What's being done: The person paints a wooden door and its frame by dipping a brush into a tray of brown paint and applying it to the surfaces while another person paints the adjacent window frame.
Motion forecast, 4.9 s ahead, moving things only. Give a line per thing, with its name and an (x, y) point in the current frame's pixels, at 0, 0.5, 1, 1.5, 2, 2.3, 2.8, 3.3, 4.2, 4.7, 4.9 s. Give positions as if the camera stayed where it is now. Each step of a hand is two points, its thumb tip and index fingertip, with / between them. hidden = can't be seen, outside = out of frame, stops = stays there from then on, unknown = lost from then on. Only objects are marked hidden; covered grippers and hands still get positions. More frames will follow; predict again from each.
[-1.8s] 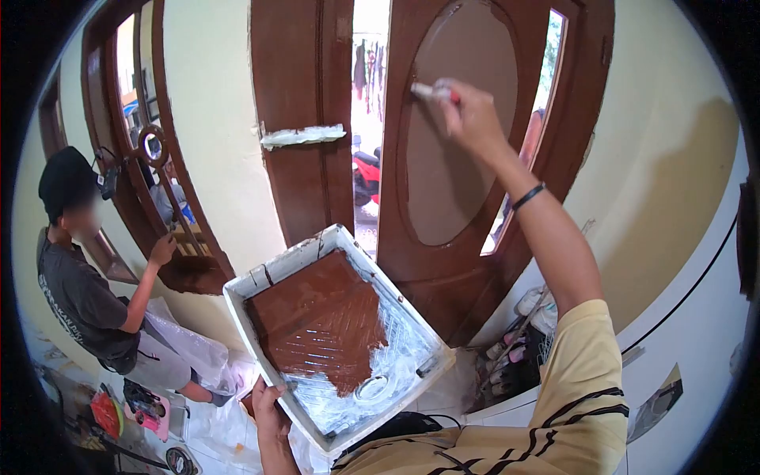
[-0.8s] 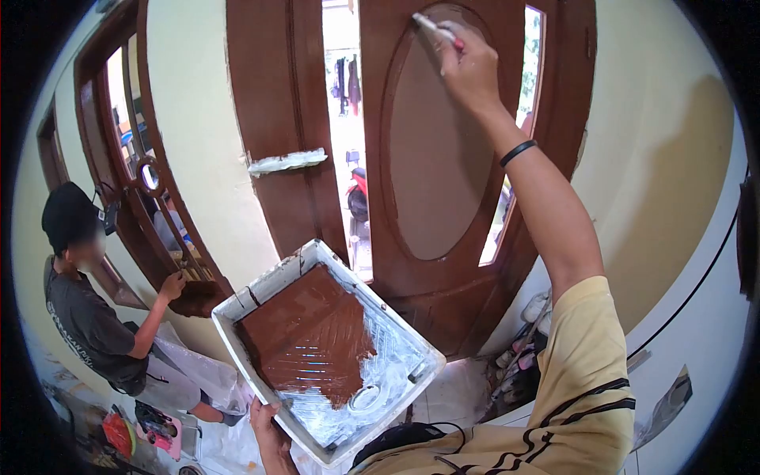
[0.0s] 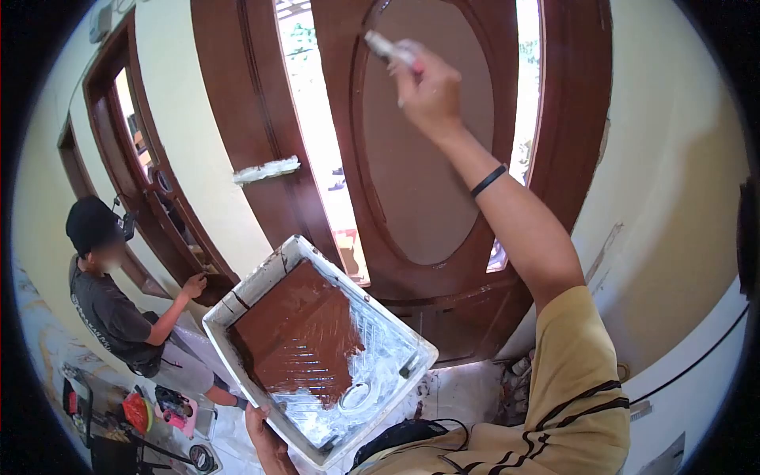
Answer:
white paint tray: (316, 350) (314, 353) (315, 357) (314, 356) (314, 352) (313, 351) (313, 348) (303, 341) (305, 337) (310, 338) (312, 337)
white and red paintbrush: (391, 51) (386, 45) (398, 154) (411, 4) (425, 58) (441, 11) outside (323, 284) (347, 256) (450, 22) (458, 4)
left hand: (263, 408)/(259, 390) (269, 422)/(265, 402) (270, 423)/(266, 404) (271, 422)/(265, 399) (267, 417)/(262, 394) (265, 412)/(260, 390) (260, 400)/(258, 382) (254, 375)/(258, 359) (252, 368)/(256, 354) (249, 374)/(254, 358) (249, 378)/(253, 364)
right hand: (399, 62)/(401, 47) (391, 46)/(392, 43) (411, 165)/(406, 156) (423, 24)/(414, 8) (440, 58)/(436, 53) (447, 20)/(447, 8) (493, 1)/outside (328, 289)/(331, 282) (378, 242)/(367, 247) (463, 23)/(463, 22) (459, 1)/outside

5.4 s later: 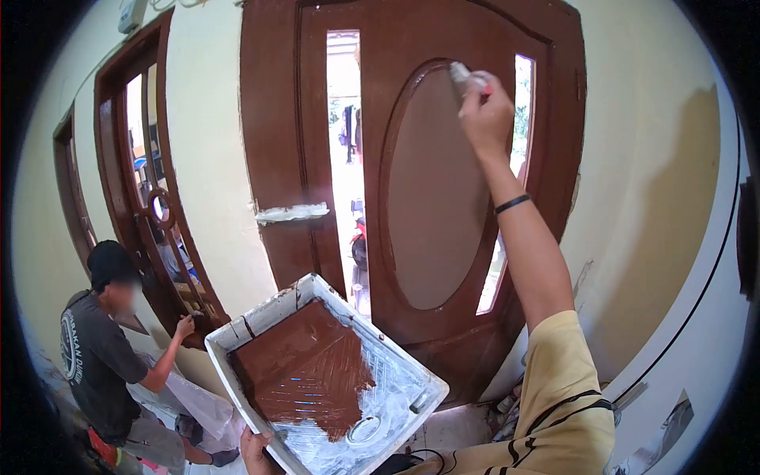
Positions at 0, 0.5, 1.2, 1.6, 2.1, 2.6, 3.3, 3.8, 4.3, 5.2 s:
white and red paintbrush: (467, 80) (461, 55) (441, 60) (471, 55) (498, 105) (417, 125) (423, 103) (417, 134) (406, 225) (403, 290)
left hand: (260, 428)/(259, 419) (258, 429)/(256, 418) (258, 434)/(258, 424) (253, 432)/(257, 422) (253, 430)/(255, 417) (261, 439)/(258, 424) (264, 441)/(264, 426) (266, 444)/(265, 425) stops
right hand: (471, 80)/(473, 76) (473, 44)/(475, 50) (447, 48)/(448, 49) (482, 46)/(481, 49) (501, 101)/(502, 105) (424, 129)/(424, 120) (429, 114)/(426, 104) (426, 130)/(426, 128) (424, 243)/(416, 233) (415, 308)/(410, 302)

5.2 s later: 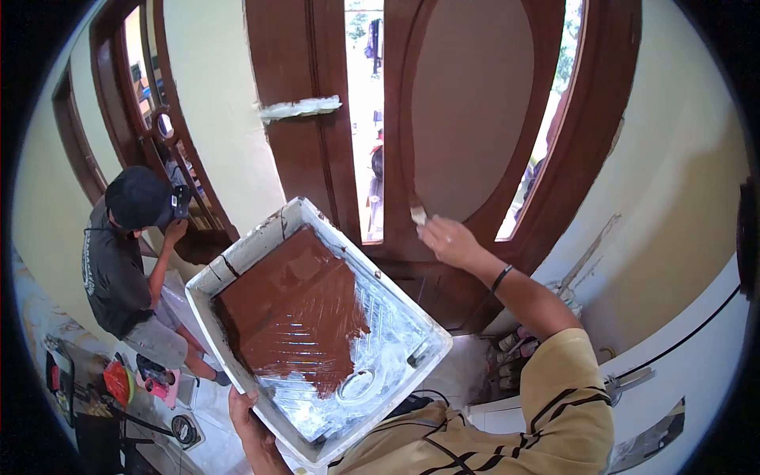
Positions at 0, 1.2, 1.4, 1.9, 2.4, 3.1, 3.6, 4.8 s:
white and red paintbrush: (419, 216) (416, 164) (429, 197) (432, 210) (441, 224) (472, 230) (435, 246) (483, 220)
left hand: (249, 395)/(247, 369) (249, 389)/(251, 369) (250, 390)/(250, 369) (252, 392)/(251, 368) (250, 395)/(248, 371) (240, 389)/(236, 367) (234, 385)/(237, 370) (234, 379)/(239, 367)
right hand: (430, 239)/(425, 231) (421, 187)/(418, 177) (435, 221)/(430, 209) (440, 232)/(433, 217) (453, 253)/(446, 240) (476, 250)/(476, 238) (440, 264)/(441, 253) (496, 222)/(489, 222)

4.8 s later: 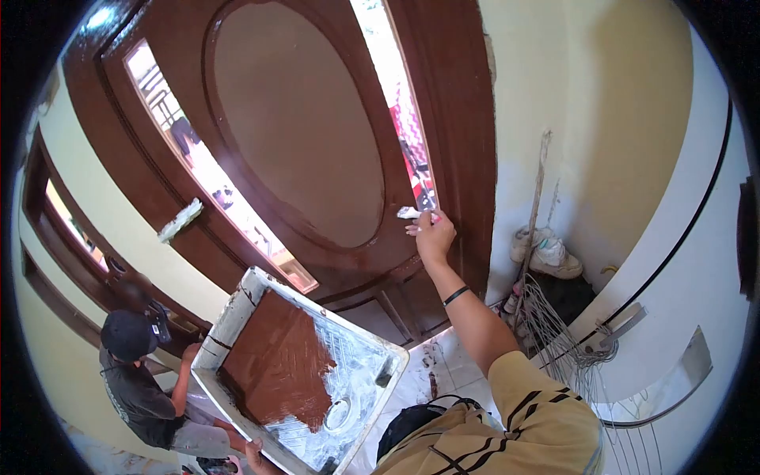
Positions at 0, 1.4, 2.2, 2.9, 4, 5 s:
white and red paintbrush: (412, 214) (287, 12) (340, 47) (299, 3) outside outside
left hand: (251, 438)/(255, 428) (257, 446)/(259, 433) (259, 447)/(259, 433) (262, 448)/(268, 436) (265, 443)/(265, 428) (269, 445)/(269, 429)
right hand: (425, 210)/(420, 212) outside/(302, 8) (350, 32)/(355, 45) outside outside outside

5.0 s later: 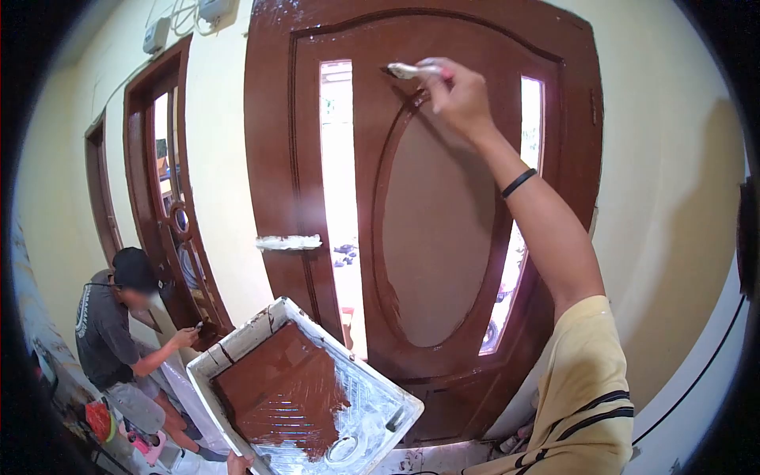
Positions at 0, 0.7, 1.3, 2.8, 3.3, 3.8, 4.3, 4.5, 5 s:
white and red paintbrush: (414, 71) (430, 56) (470, 60) (350, 347) (333, 356) (353, 356) (370, 339) (370, 340) (344, 364)
left hand: (241, 453)/(244, 440) (236, 454)/(240, 442) (238, 459)/(242, 446) (248, 410)/(255, 400) (258, 408)/(264, 395) (258, 404)/(265, 390) (252, 399)/(261, 389) (251, 402)/(259, 392) (251, 405)/(258, 395)
right hand: (426, 73)/(426, 70) (444, 46)/(441, 48) (478, 54)/(475, 54) (359, 357)/(360, 347) (340, 363)/(336, 354) (369, 346)/(367, 350) (397, 338)/(391, 337) (389, 345)/(391, 340) (352, 385)/(358, 374)

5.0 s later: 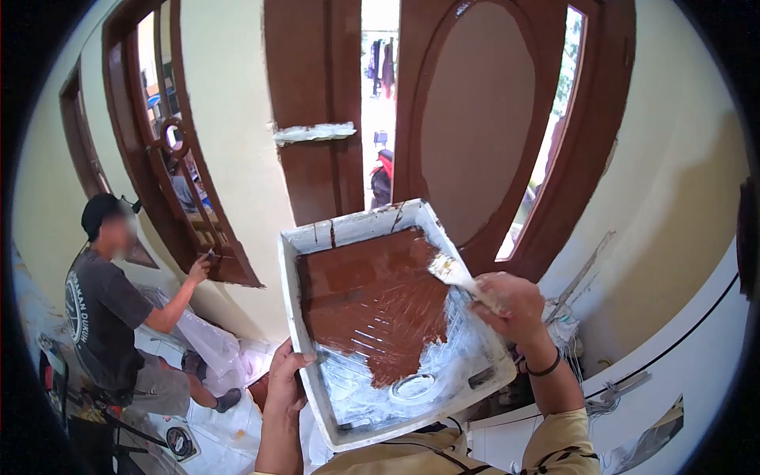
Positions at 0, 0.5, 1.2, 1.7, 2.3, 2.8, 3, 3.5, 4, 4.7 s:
white and red paintbrush: (456, 277) (461, 263) (518, 72) (503, 78) (482, 167) (496, 53) (479, 140) outside (520, 39) (540, 32)
left hand: (309, 357)/(313, 340) (309, 363)/(314, 341) (306, 380)/(305, 355) (306, 383)/(304, 357) (305, 382)/(304, 358) (303, 381)/(303, 358) (304, 380)/(304, 357) (305, 384)/(306, 362) (305, 383)/(304, 361) (305, 390)/(303, 365)
right hand: (468, 306)/(481, 289) (472, 295)/(477, 275) (529, 76)/(520, 75) (518, 79)/(509, 80) (492, 180)/(489, 168) (508, 75)/(505, 63) (486, 149)/(486, 141) (542, 4)/(542, 4) (530, 34)/(525, 39) (552, 29)/(546, 29)

